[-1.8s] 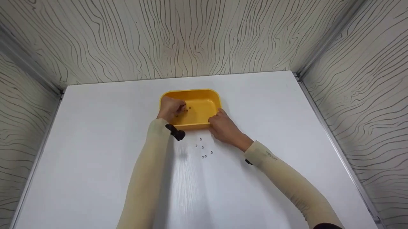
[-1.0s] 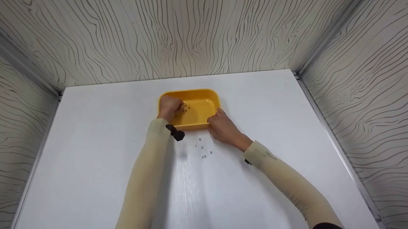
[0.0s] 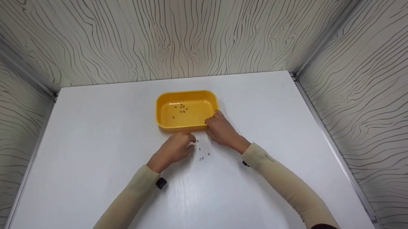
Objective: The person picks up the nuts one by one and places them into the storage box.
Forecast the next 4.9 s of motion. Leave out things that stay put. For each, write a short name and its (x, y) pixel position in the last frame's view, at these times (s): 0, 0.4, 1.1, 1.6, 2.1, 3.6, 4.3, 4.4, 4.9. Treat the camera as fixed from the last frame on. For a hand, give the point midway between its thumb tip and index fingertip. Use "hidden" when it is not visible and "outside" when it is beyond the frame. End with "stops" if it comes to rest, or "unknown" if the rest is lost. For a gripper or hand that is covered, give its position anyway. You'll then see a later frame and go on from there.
small metal nut: hidden hidden hidden hidden (197, 137) (184, 111) hidden hidden hidden
left hand: (200, 148) (199, 153) (198, 154) (195, 154) (203, 145) (189, 111) (187, 115) (187, 115) (193, 112)

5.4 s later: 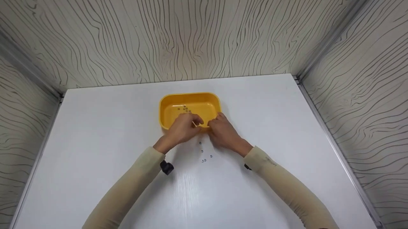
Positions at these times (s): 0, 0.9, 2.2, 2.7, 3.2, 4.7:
small metal nut: (200, 143) hidden hidden hidden hidden (194, 104)
left hand: (207, 132) (207, 148) (206, 151) (205, 150) (202, 149) (198, 106)

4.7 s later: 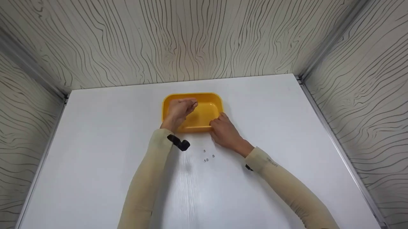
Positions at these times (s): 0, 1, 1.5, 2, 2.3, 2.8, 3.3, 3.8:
small metal nut: (196, 104) (192, 113) stops
left hand: (200, 106) (198, 115) (196, 112) (203, 130) (207, 148) (207, 162) stops

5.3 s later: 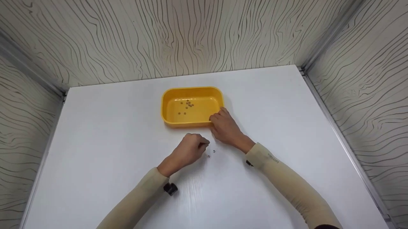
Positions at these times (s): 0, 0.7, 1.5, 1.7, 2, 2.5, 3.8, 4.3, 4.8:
small metal nut: (208, 143) (200, 112) hidden hidden hidden hidden (185, 117) stops
left hand: (213, 151) (206, 119) (198, 114) (194, 115) (193, 117) (192, 118) (207, 149) (207, 153) (208, 154)

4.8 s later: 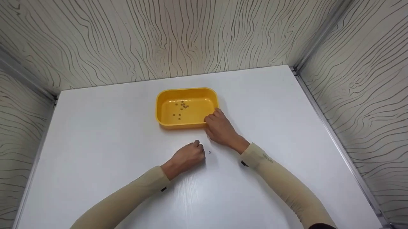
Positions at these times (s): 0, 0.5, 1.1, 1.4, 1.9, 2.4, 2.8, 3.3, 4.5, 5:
small metal nut: hidden hidden (204, 140) (202, 130) (196, 106) (185, 96) (183, 103) hidden (183, 105) (183, 105)
left hand: (203, 155) (204, 158) (208, 148) (208, 136) (201, 112) (189, 100) (186, 105) (182, 112) (208, 153) (206, 161)

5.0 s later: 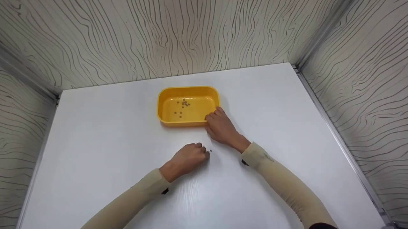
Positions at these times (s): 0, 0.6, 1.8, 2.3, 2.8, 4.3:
small metal nut: hidden hidden (209, 155) (207, 141) (199, 118) (190, 100)
left hand: (207, 160) (209, 164) (210, 162) (212, 148) (204, 125) (194, 102)

